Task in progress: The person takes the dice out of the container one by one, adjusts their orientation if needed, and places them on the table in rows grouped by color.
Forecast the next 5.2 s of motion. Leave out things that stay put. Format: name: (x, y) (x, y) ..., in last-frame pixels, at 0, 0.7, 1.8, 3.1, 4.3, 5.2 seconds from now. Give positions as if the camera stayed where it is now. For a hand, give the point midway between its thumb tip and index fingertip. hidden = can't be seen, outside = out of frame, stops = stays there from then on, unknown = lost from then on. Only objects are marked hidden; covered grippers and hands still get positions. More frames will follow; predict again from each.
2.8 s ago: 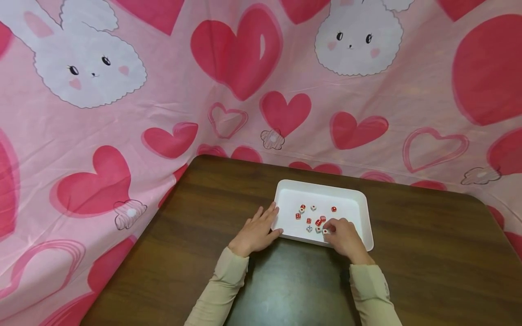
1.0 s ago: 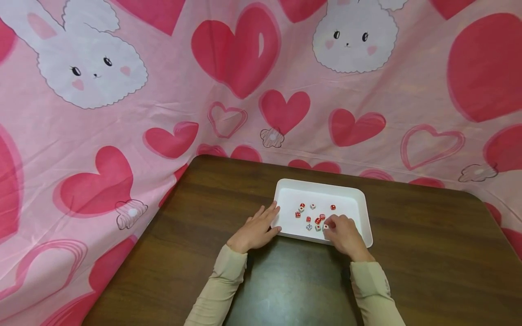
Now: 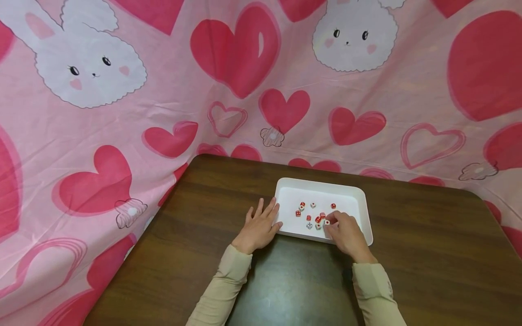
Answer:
white die with one red pip on top: (327, 223) (323, 221) (307, 225) (280, 241) (276, 247) (275, 248)
right hand: (328, 225) (324, 225) (307, 228) (280, 245) (277, 253) (276, 253)

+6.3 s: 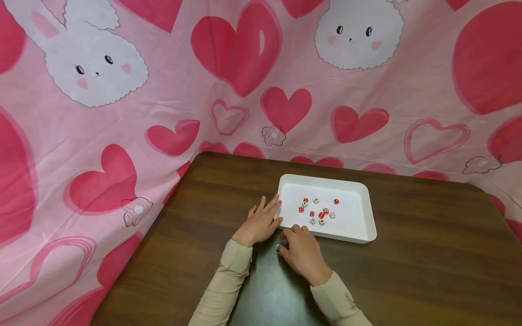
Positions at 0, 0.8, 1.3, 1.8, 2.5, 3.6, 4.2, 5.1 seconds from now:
right hand: (280, 246) (302, 223) (330, 212) (337, 215) (337, 216) (335, 221) stops

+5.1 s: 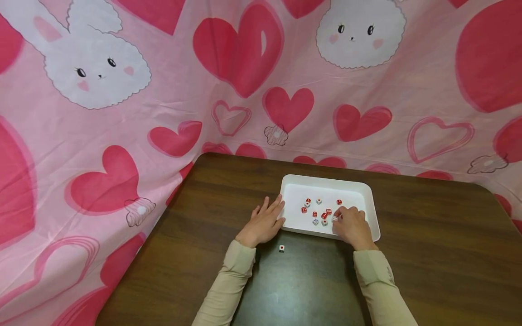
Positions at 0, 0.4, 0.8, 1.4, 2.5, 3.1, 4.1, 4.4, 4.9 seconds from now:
white die with four red pips on top: (334, 218) (334, 218) (333, 217) (332, 214) (325, 217) (314, 224) (303, 242) (300, 247) (296, 252)
right hand: (338, 222) (338, 222) (335, 221) (335, 218) (328, 219) (318, 229) (305, 246) (301, 251) (298, 257)

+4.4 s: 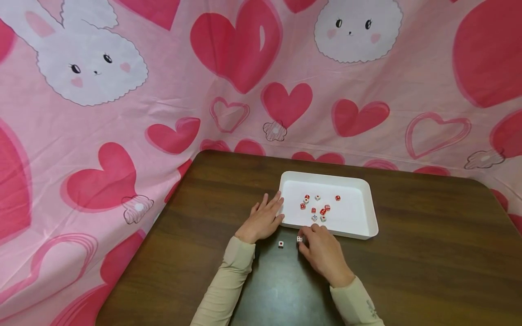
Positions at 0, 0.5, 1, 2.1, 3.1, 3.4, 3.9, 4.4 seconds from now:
right hand: (301, 243) (298, 249) (297, 251) (298, 250) (317, 224) stops

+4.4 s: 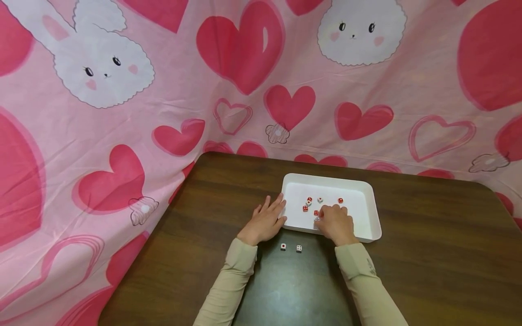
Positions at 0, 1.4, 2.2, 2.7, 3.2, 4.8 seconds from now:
right hand: (321, 222) (322, 223) (324, 216) (323, 215) (324, 215) (323, 233)

